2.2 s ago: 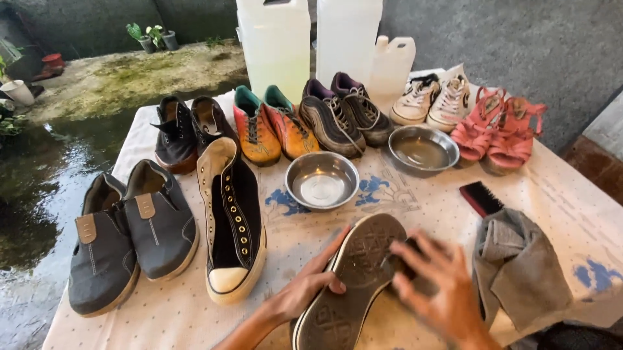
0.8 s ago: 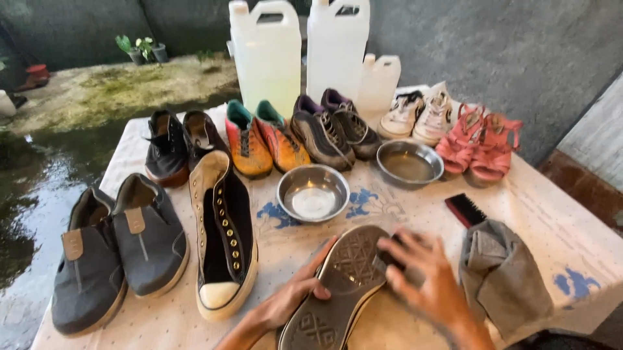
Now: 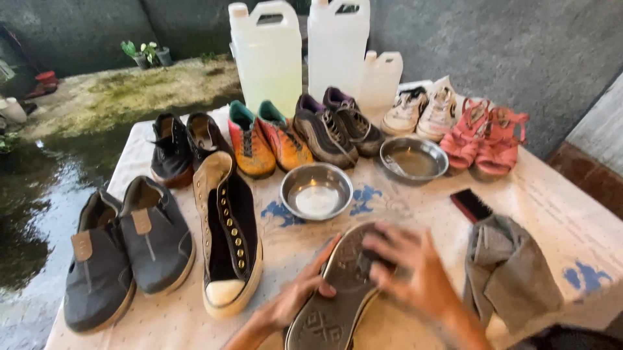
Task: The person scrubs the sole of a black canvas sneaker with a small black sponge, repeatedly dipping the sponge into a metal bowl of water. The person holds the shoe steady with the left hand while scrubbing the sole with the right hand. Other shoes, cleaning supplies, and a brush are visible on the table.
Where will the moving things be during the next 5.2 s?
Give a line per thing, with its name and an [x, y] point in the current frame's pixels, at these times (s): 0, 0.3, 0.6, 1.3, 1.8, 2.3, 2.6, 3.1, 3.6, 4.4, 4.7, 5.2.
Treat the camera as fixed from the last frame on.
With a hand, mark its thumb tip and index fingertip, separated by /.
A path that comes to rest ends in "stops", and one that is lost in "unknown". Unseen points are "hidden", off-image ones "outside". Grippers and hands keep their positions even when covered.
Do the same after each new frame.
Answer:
black canvas sneaker: [341, 287] [342, 285] [341, 288] [344, 286] [343, 284] [344, 284] [346, 285] [354, 285] [357, 265] [351, 270] [363, 274] [358, 281]
black scrubbing brush with pale bristles: [380, 259] [381, 244] [384, 229] [388, 221] [405, 235] [408, 226] [425, 231] [438, 237] [426, 243] [434, 242] [462, 235] [437, 276]
left hand: [329, 285]/[341, 232] [327, 289]/[342, 231] [327, 288]/[340, 232] [329, 287]/[340, 232] [328, 287]/[341, 231] [326, 290]/[342, 234] [325, 291]/[349, 237] [344, 264]/[367, 236] [348, 285]/[330, 219] [352, 296]/[309, 246] [355, 301]/[337, 229] [339, 301]/[337, 233]
right hand: [373, 272]/[366, 240] [372, 255]/[366, 225] [370, 235]/[363, 212] [375, 226]/[370, 205] [395, 242]/[387, 218] [395, 238]/[393, 215] [425, 240]/[421, 214] [443, 249]/[428, 220] [431, 254]/[415, 226] [447, 258]/[425, 228] [489, 262]/[460, 223] [449, 313]/[429, 267]

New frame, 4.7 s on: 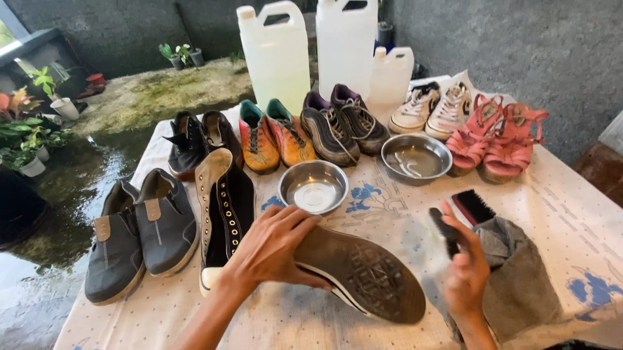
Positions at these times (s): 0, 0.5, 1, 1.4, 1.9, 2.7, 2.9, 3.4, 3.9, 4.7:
black canvas sneaker: [343, 266] [339, 274] [331, 277] stops
black scrubbing brush with pale bristles: [443, 233] [412, 272] [398, 303] [409, 287] [400, 311] [413, 302] [406, 317] [419, 285] [411, 314] [430, 300]
left hand: [332, 291]/[321, 222] [318, 291]/[323, 226] [318, 284]/[322, 234] stops
right hand: [464, 261]/[445, 221] [418, 309]/[406, 263] [388, 336]/[382, 332] [401, 315]/[395, 281] [397, 346]/[384, 309] [404, 337]/[398, 296] outside/[389, 315] [410, 314]/[404, 280] [404, 348]/[395, 308] [418, 335]/[418, 295]

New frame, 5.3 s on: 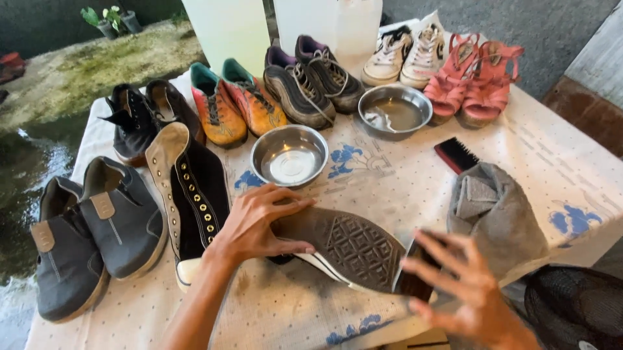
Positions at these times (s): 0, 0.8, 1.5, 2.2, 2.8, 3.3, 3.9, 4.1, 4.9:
black scrubbing brush with pale bristles: [419, 267] [419, 270] [398, 252] [359, 238] [351, 233] [357, 211] [359, 220] [355, 226] [366, 241]
right hand: [409, 301]/[406, 262] [414, 307]/[408, 265] [390, 283]/[378, 245] [350, 273]/[329, 234] [346, 267]/[321, 229] [346, 237]/[333, 206] [349, 250]/[332, 215] [344, 258]/[326, 220] [342, 263]/[348, 219]

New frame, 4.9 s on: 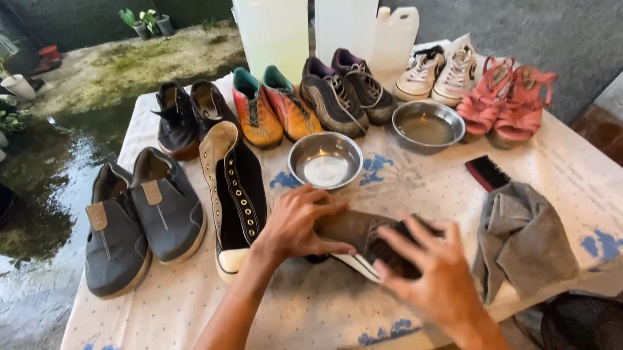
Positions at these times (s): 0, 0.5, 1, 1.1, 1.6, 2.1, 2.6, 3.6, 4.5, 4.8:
black scrubbing brush with pale bristles: [401, 247] [411, 245] [423, 237] [430, 226] [406, 235] [398, 225] [412, 211] [435, 219] [441, 237] [427, 247]
right hand: [376, 267]/[383, 224] [376, 255]/[389, 220] [389, 241]/[405, 211] [398, 233]/[415, 209] [378, 241]/[395, 207] [367, 234]/[385, 202] [382, 227]/[395, 196] [411, 225]/[424, 201] [408, 250]/[422, 222] [391, 257]/[407, 227]

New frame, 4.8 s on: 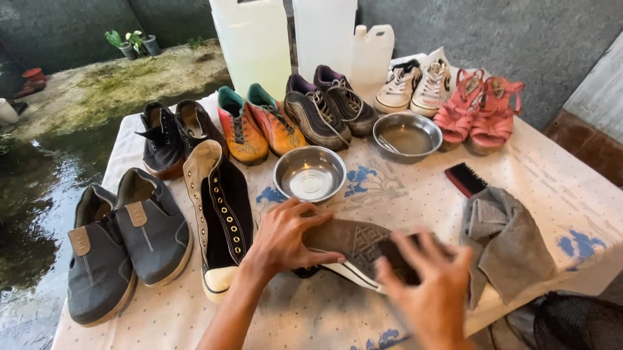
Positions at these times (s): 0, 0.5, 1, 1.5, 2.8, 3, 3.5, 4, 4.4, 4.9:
black canvas sneaker: [344, 250] [344, 250] [343, 253] [342, 238] stops
black scrubbing brush with pale bristles: [409, 256] [385, 272] [433, 258] [422, 253] [441, 238] [434, 243] [431, 253] [440, 235] [435, 226] [431, 252]
left hand: [344, 263]/[332, 215] [343, 263]/[333, 216] [343, 264]/[333, 215] [344, 250]/[326, 209] stops
right hand: [375, 267]/[390, 236] [360, 287]/[371, 253] [407, 270]/[423, 236] [406, 274]/[418, 237] [427, 258]/[430, 226] [420, 269]/[421, 235] [419, 281]/[417, 246] [430, 259]/[430, 228] [425, 251]/[426, 218] [424, 283]/[420, 246]

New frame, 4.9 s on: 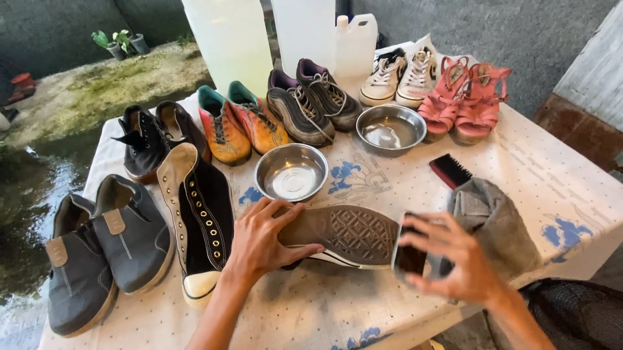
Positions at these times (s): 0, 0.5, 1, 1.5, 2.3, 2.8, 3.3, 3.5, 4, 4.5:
black scrubbing brush with pale bristles: [410, 247] [415, 238] [397, 225] [372, 238] [367, 216] [354, 208] [351, 235] [352, 200] stops
right hand: [404, 278]/[399, 242] [407, 267]/[403, 234] [390, 252]/[386, 217] [362, 270]/[355, 232] [349, 238]/[345, 205] [344, 236]/[335, 205] [353, 269]/[330, 239] [349, 227]/[336, 197] [343, 222]/[330, 191] [331, 212]/[344, 181]

